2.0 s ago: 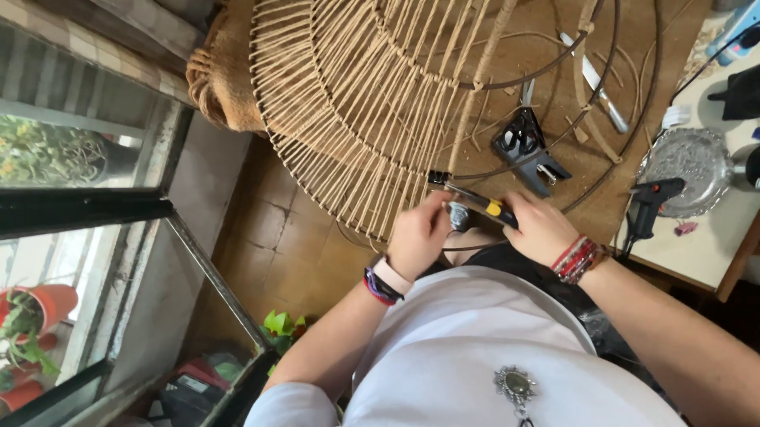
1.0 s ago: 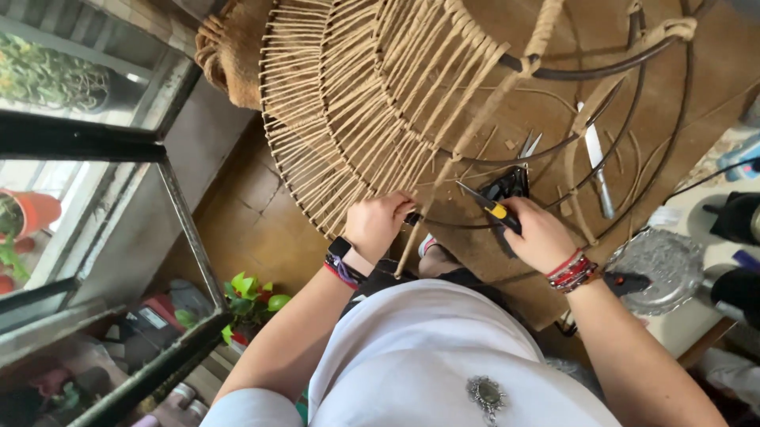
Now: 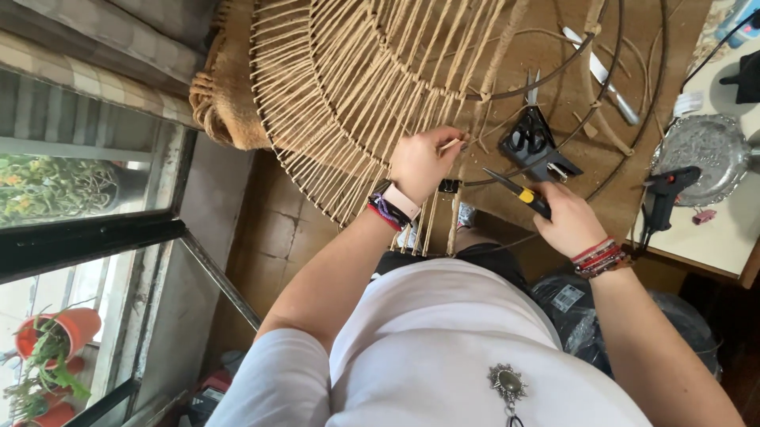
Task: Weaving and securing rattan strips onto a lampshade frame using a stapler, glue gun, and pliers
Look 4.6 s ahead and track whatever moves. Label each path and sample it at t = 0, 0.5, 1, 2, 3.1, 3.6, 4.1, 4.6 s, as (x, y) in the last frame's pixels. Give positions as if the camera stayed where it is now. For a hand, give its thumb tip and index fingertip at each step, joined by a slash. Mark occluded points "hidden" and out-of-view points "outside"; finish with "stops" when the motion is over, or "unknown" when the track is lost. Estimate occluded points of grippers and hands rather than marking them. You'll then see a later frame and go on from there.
yellow and black pliers: (525, 196) (523, 202) (526, 187) (505, 133) (495, 179) (497, 181) (494, 192) (490, 190)
loose tan rattan strand: (461, 141) (462, 143) (460, 147) (431, 145) (455, 178) (458, 180) (458, 186) (456, 193)
left hand: (464, 145)/(465, 138) (466, 148)/(461, 143) (465, 153)/(463, 147) (422, 149)/(435, 145) (461, 180)/(460, 178) (458, 182)/(461, 173) (458, 189)/(460, 180) (456, 196)/(456, 194)
right hand: (537, 214)/(531, 189) (533, 221)/(530, 196) (537, 208)/(535, 180) (532, 144)/(530, 120) (513, 187)/(512, 171) (512, 197)/(513, 179) (512, 205)/(514, 192) (508, 204)/(506, 182)

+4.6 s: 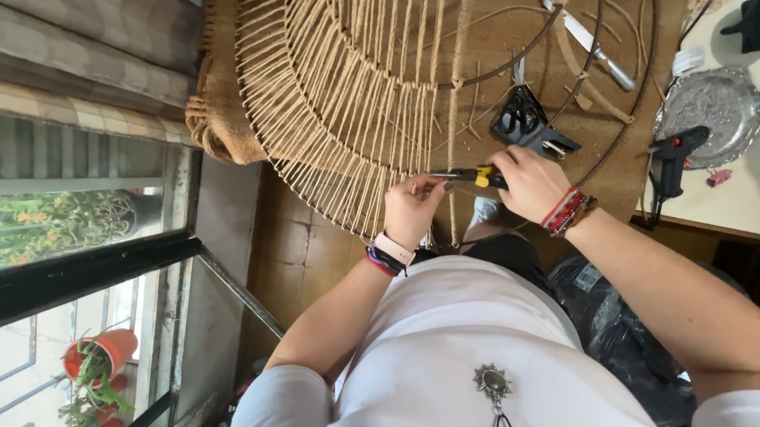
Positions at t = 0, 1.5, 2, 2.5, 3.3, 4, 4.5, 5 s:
yellow and black pliers: (482, 177) (575, 132) stops
loose tan rattan strand: (445, 184) (459, 183) (432, 163) (450, 153) (448, 122) (449, 119) (449, 117) (464, 147)
left hand: (446, 187)/(445, 185) (466, 178)/(463, 178) (415, 165)/(424, 138) (441, 96)/(429, 95) (431, 103)/(430, 114) (434, 103)/(435, 110) (425, 104)/(429, 98) (458, 140)/(448, 115)
right hand: (502, 189)/(497, 168) (526, 176)/(518, 153) (448, 163)/(441, 158) (455, 163)/(441, 164) (446, 132)/(445, 119) (442, 126)/(446, 114) (450, 123)/(451, 125) (469, 162)/(465, 157)

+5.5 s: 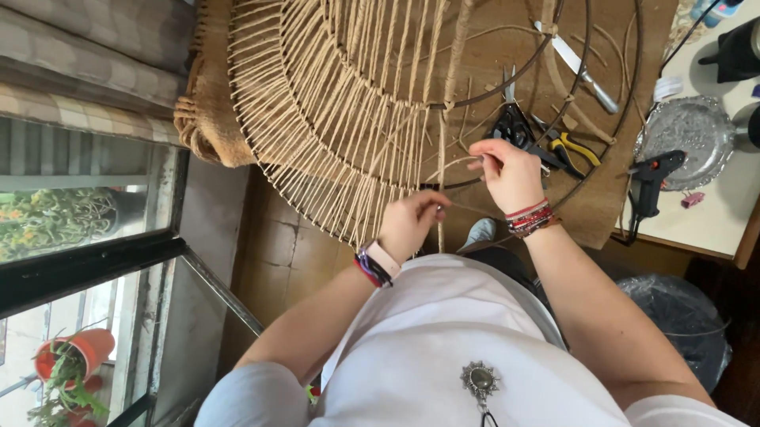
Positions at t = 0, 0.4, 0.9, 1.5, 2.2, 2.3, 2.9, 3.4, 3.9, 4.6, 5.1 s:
black hot glue gun: (653, 172) (653, 172) (653, 172) (653, 172) (653, 169) (654, 168) (689, 149) (637, 166) (530, 184) (523, 183) (523, 183)
loose tan rattan strand: (457, 163) (467, 164) (441, 150) (463, 170) (471, 178) (468, 179) (468, 182) (466, 177) stops
left hand: (436, 203)/(451, 199) (423, 182)/(441, 172) (418, 166)/(432, 154) (460, 177)/(457, 175) stops
right hand: (480, 157)/(468, 151) (496, 161)/(490, 153) (462, 141)/(453, 136) (473, 166)/(473, 149) (636, 202)/(672, 180) (641, 200)/(677, 180) (679, 176)/(701, 151) (626, 192)/(665, 163) (529, 196)/(546, 179) (522, 195)/(539, 180) (521, 196)/(538, 182)

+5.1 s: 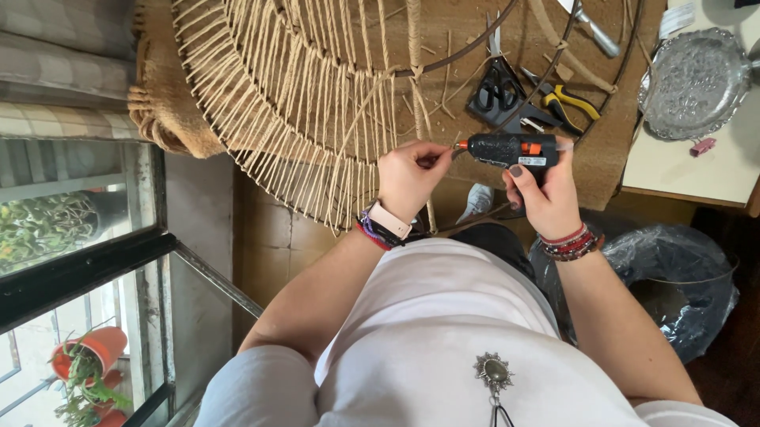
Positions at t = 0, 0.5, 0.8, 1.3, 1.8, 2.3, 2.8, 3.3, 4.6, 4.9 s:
black hot glue gun: (518, 152) (522, 146) (526, 143) (646, 136) (665, 135) stops
loose tan rattan strand: (454, 145) (454, 144) (457, 144) (452, 144) (449, 151) (439, 161) (404, 170) (412, 172) (416, 167) (418, 167)
left hand: (452, 154)/(449, 150) (453, 155)/(450, 150) (454, 156)/(451, 152) (446, 155)/(445, 150) (443, 160)/(443, 154) (436, 168)/(434, 161) (401, 181)/(401, 173) (412, 182)/(409, 168) (416, 175)/(414, 168) (417, 176)/(415, 169)
right hand: (517, 165)/(535, 148) (521, 160)/(541, 141) (521, 159)/(542, 138) (645, 149)/(618, 146) (625, 143)/(626, 160) (428, 150)/(423, 145) (423, 145)/(424, 140) (413, 149)/(417, 144) (422, 147)/(423, 144) (422, 148)/(423, 147)

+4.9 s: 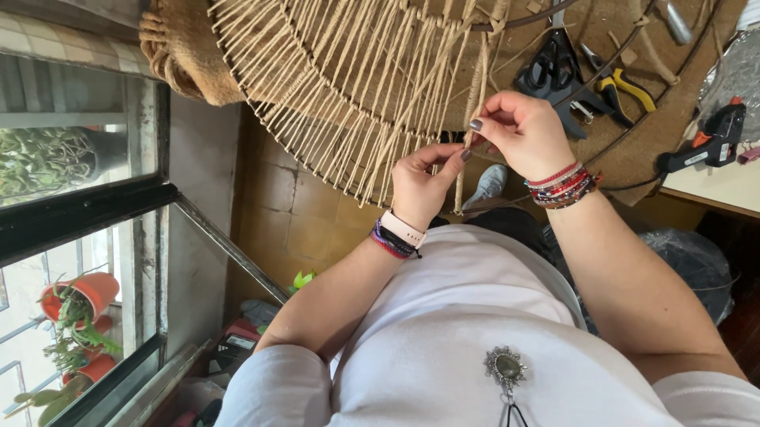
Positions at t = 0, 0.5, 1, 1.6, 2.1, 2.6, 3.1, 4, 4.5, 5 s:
yellow and black pliers: (614, 85) (614, 85) (614, 85) (614, 85) (614, 85) (614, 85) (615, 78) (509, 160) (502, 155) (502, 155)
loose tan rattan strand: (468, 142) (469, 141) (471, 135) (471, 134) (469, 138) (470, 141) (466, 140) (464, 146) (462, 145) (449, 148)
left hand: (466, 152)/(465, 145) (468, 153)/(466, 145) (423, 151)/(430, 158) (428, 144)/(437, 149) (467, 152)/(464, 142) (463, 154)/(464, 145) (462, 156)/(461, 148) (457, 158)/(457, 150) (444, 153)/(455, 148) (444, 152)/(443, 159)
right hand: (476, 122)/(477, 120) (476, 121)/(477, 121) (477, 123)/(477, 119) (478, 122)/(480, 119) (476, 120)/(478, 117) (527, 116)/(523, 108) (627, 106)/(640, 83) (532, 183)/(518, 149) (529, 172)/(520, 152) (531, 170)/(521, 153)

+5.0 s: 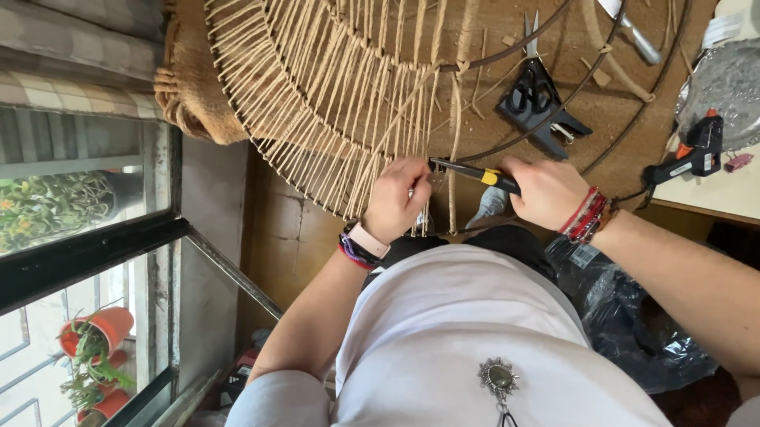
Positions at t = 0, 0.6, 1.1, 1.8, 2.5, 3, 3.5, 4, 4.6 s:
yellow and black pliers: (489, 177) (489, 178) (489, 182) (486, 182) (488, 177) (552, 157) (593, 98) stops
dark gray stapler: (544, 125) (544, 125) (544, 125) (544, 125) (544, 125) (544, 125) (544, 125) (541, 129) (514, 204)
loose tan rattan strand: (437, 173) (447, 172) (446, 174) (446, 175) (447, 170) (454, 169) (451, 168) (455, 167) (446, 176)
left hand: (432, 177)/(431, 184) (445, 175)/(449, 173) (441, 179)/(446, 183) (441, 181)/(445, 184) (441, 181)/(445, 174) (452, 179)/(458, 166) (437, 175)/(446, 171) (441, 175)/(446, 167) (439, 186)/(440, 185)
right hand: (518, 189)/(507, 174) (508, 195)/(501, 170) (510, 199)/(506, 175) (513, 202)/(505, 173) (513, 195)/(507, 176) (556, 178)/(566, 154) (587, 124)/(613, 99) (542, 159)/(573, 131) (505, 228)/(506, 205)

